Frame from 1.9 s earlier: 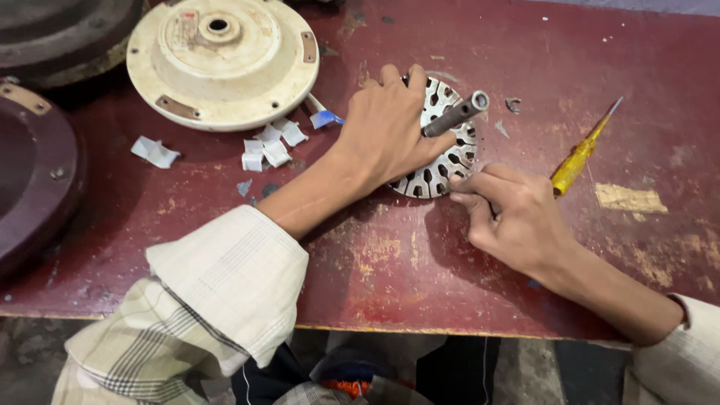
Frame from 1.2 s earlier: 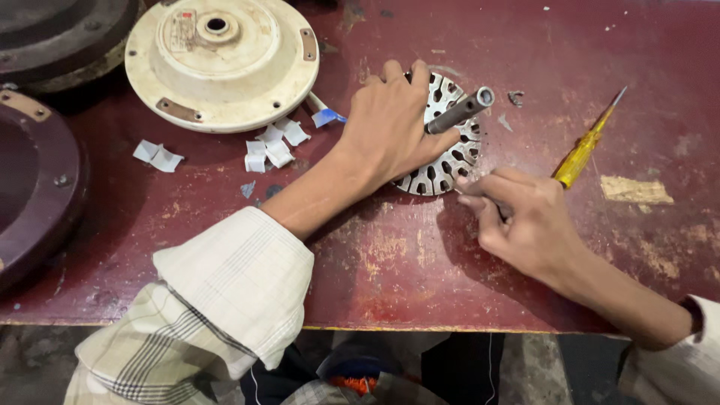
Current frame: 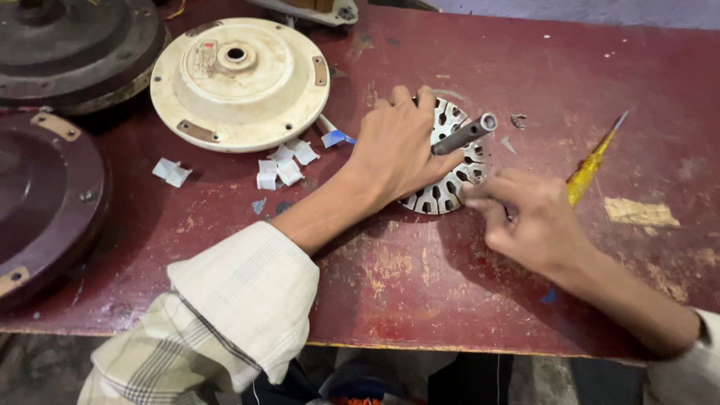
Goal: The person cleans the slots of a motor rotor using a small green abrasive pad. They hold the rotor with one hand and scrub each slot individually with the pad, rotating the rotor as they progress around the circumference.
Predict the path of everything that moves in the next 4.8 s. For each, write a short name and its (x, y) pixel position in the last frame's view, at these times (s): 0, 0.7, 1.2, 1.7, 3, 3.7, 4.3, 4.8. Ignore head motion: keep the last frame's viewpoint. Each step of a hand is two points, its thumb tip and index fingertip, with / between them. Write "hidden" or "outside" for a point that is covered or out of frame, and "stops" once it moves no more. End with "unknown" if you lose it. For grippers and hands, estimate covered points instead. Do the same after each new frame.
small green abrasive pad: (481, 195) (477, 188) (551, 125) (631, 58) (549, 106) (530, 125) (536, 129) (509, 159)
left hand: (458, 152)/(415, 89) (454, 154)/(416, 91) (451, 156)/(430, 90) (453, 151)/(429, 87) (455, 152)/(431, 81) (454, 150)/(431, 79) (458, 153)/(398, 114) (453, 151)/(441, 81)
right hand: (482, 194)/(461, 188) (485, 193)/(465, 186) (548, 146)/(531, 155) (617, 46)/(612, 41) (539, 107)/(534, 98) (507, 126)/(508, 107) (503, 126)/(500, 112) (495, 156)/(487, 145)

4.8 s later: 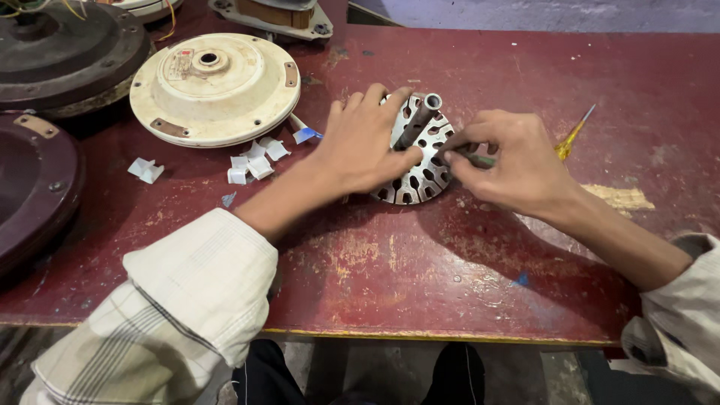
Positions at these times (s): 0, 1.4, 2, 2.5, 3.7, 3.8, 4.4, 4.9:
small green abrasive pad: (472, 158) (459, 248) (464, 254) (483, 195) (461, 183) (460, 183) (469, 179) (458, 196)
left hand: (417, 151)/(403, 85) (423, 158)/(406, 95) (424, 156)/(406, 95) (423, 154)/(410, 95) (422, 148)/(405, 90) (422, 149)/(404, 90) (421, 153)/(409, 105) (421, 155)/(414, 107)
right hand: (458, 154)/(450, 144) (448, 206)/(442, 197) (446, 208)/(444, 200) (463, 164)/(451, 163) (436, 193)/(428, 174) (437, 191)/(428, 174) (442, 181)/(435, 165) (433, 200)/(423, 193)

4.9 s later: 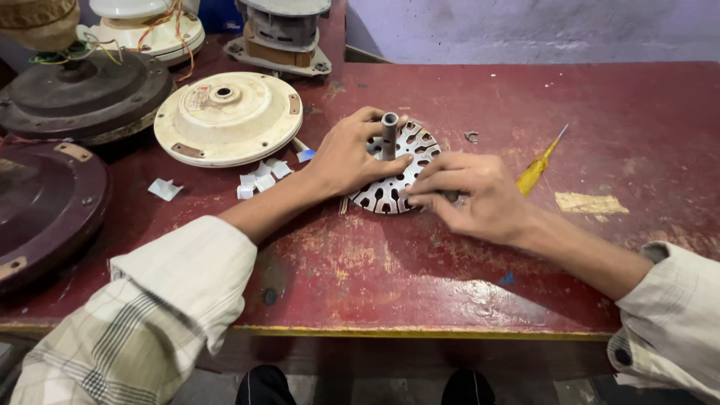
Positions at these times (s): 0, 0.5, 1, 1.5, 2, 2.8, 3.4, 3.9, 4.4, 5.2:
small green abrasive pad: (441, 196) (428, 203) (426, 214) (419, 204) (422, 210) (416, 214) (415, 211) (418, 190) (402, 206) (398, 207)
right hand: (420, 201)/(410, 194) (427, 210)/(415, 203) (436, 214)/(416, 217) (439, 203)/(420, 208) (441, 201)/(422, 205) (439, 204)/(423, 205) (437, 204)/(420, 206) (431, 195)/(410, 197) (424, 209)/(403, 204) (416, 212)/(400, 208)

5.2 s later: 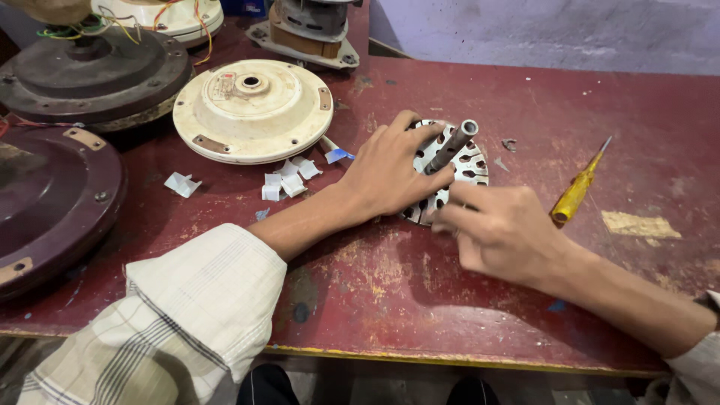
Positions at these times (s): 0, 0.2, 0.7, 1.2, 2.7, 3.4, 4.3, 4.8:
small green abrasive pad: (439, 220) (431, 230) (430, 231) (437, 224) (442, 212) (438, 223) (469, 176) (452, 203)
right hand: (458, 227)/(441, 222) (456, 227)/(441, 223) (459, 220)/(440, 218) (458, 223)/(447, 219) (457, 223)/(439, 218) (463, 230)/(440, 222) (454, 174)/(449, 167) (446, 208)/(442, 195)

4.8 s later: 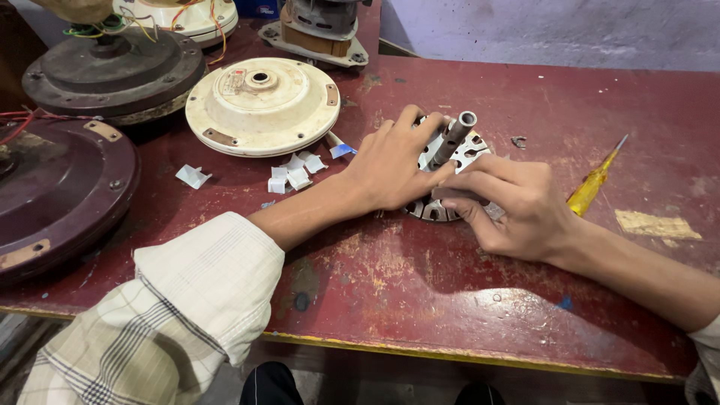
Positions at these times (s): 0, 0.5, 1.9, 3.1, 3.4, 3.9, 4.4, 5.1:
small green abrasive pad: (456, 198) (450, 203) (447, 212) (486, 193) (488, 197) (489, 201) (484, 199) (481, 198)
left hand: (452, 168)/(444, 118) (452, 169)/(443, 117) (453, 168)/(443, 118) (452, 169)/(443, 120) (452, 167)/(443, 117) (464, 160)/(444, 125) stops
right hand: (449, 203)/(445, 189) (472, 204)/(446, 194) (458, 221)/(444, 210) (450, 206)/(447, 193) (451, 201)/(453, 193) (455, 205)/(455, 201) (456, 207)/(454, 203) (463, 204)/(459, 208)

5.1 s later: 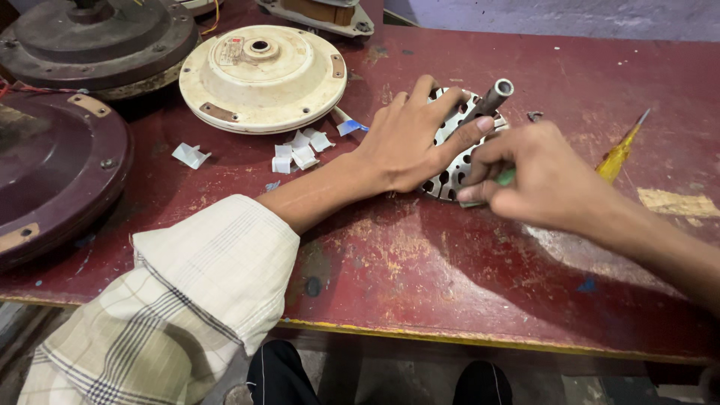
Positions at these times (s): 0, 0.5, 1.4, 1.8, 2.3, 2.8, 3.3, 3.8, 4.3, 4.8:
small green abrasive pad: (502, 178) (501, 166) (503, 183) (496, 168) (492, 191) (503, 170) (502, 148) (458, 185) (461, 173) (505, 139)
right hand: (481, 184)/(477, 188) (480, 184)/(479, 184) (480, 181)/(475, 180) (478, 184)/(470, 181) (481, 180)/(467, 179) (464, 191)/(469, 180) (505, 162)/(489, 152) (503, 182)/(474, 177) (499, 180)/(481, 173) (525, 161)/(500, 152)

